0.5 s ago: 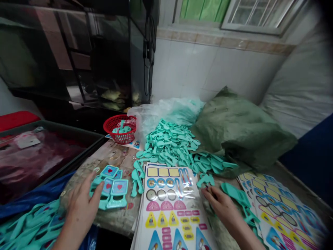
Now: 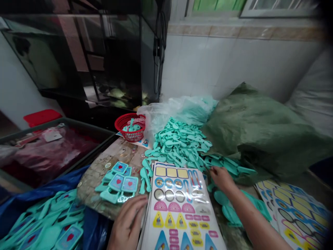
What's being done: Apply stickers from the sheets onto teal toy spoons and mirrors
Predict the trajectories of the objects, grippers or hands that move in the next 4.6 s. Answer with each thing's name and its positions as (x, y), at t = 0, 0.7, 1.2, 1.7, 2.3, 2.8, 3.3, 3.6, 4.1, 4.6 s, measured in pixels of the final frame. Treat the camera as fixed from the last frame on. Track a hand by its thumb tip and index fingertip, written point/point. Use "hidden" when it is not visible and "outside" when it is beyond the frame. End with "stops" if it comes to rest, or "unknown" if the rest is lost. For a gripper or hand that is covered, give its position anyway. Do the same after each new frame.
teal round-headed toy tool: hidden (170, 249) (145, 229) (145, 225) (146, 224) (146, 227) (160, 232) stops
pink semicircle sticker: (160, 206) (160, 206) hidden hidden hidden (166, 213) (166, 221) (162, 222) stops
left hand: (141, 211)/(147, 204) outside/(177, 227) (148, 218)/(149, 208) (149, 214)/(151, 212) (150, 215)/(151, 212) (148, 216)/(151, 207) (155, 222)/(157, 219) (160, 229)/(158, 223) stops
right hand: (208, 169)/(211, 172) (177, 234)/(178, 228) (170, 199)/(170, 205) (165, 200)/(166, 204) (164, 200)/(166, 202) (171, 206)/(176, 216) (171, 221)/(174, 232) (168, 222)/(174, 231) (167, 223)/(174, 232) (167, 223)/(176, 233)

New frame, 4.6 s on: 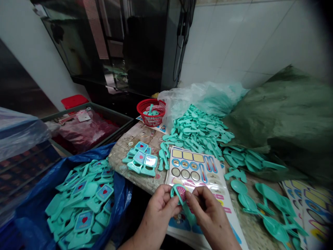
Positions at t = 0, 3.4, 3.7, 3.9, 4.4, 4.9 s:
left hand: (181, 195)/(180, 193) (136, 177)/(140, 169) (136, 159)/(124, 147) (144, 161)/(131, 144) (141, 161)/(136, 149) (136, 158)/(134, 151)

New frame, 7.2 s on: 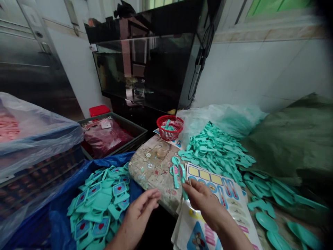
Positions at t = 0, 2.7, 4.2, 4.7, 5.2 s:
teal round-headed toy tool: (183, 176) outside hidden hidden hidden
pink semicircle sticker: (181, 171) outside hidden hidden hidden
left hand: (155, 199)/(158, 190) outside/(230, 229) unknown
right hand: (183, 184)/(188, 194) outside/(225, 238) (266, 211)/(264, 219) (231, 175)/(233, 177) (253, 177)/(248, 184)

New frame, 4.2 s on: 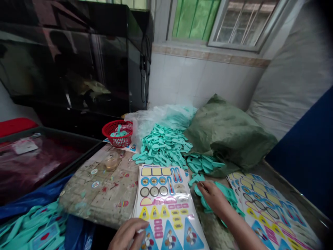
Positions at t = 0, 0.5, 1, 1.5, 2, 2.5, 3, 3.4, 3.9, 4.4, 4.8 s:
teal round-headed toy tool: hidden hidden (191, 155) (182, 186) (147, 226) (144, 217) (147, 216) (147, 217) (147, 215) (153, 215) (152, 215)
pink semicircle sticker: (158, 201) (158, 201) (158, 201) (158, 201) (158, 201) (158, 201) (158, 201) (158, 201) (159, 203) (152, 207) (149, 207)
right hand: (197, 183)/(198, 190) (179, 163)/(181, 164) (188, 160)/(187, 167) (178, 195)/(177, 202) unknown

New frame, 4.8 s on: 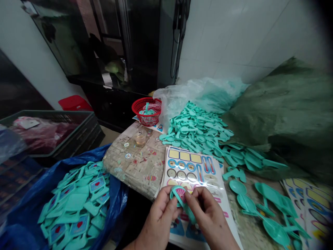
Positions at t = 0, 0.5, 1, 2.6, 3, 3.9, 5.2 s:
teal round-headed toy tool: (182, 199) (180, 198) (180, 198) (146, 165) stops
teal round-headed toy tool: hidden hidden hidden (169, 189) (173, 193) (180, 200) (185, 196)
pink semicircle sticker: (180, 192) (179, 192) (179, 194) (147, 161) stops
pink semicircle sticker: (200, 189) (200, 189) (200, 189) (200, 189) (200, 189) (200, 189) (188, 192)
left hand: (177, 197)/(180, 188) (177, 196)/(180, 187) (178, 198)/(181, 191) (174, 184)/(175, 179) (177, 185)/(177, 183) (186, 190)/(184, 189) (185, 194)/(186, 182)

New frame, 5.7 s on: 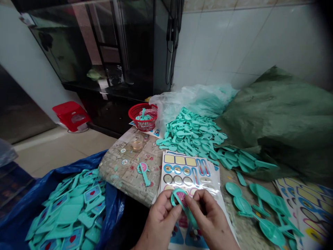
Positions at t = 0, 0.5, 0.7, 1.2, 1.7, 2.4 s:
teal round-headed toy tool: (182, 202) (183, 204) (180, 206) (145, 172) (151, 167) (151, 167)
pink semicircle sticker: (181, 197) (182, 198) (180, 202) (145, 168) (151, 162) (151, 162)
left hand: (183, 204)/(183, 193) (185, 206)/(185, 196) (184, 207)/(182, 205) (143, 166)/(144, 162) (148, 185)/(153, 179) (157, 207)/(158, 198)
right hand: (187, 197)/(194, 206) (187, 199)/(195, 207) (183, 204)/(194, 210) (198, 192)/(202, 201) (189, 147)/(188, 148) (217, 195)/(222, 191)

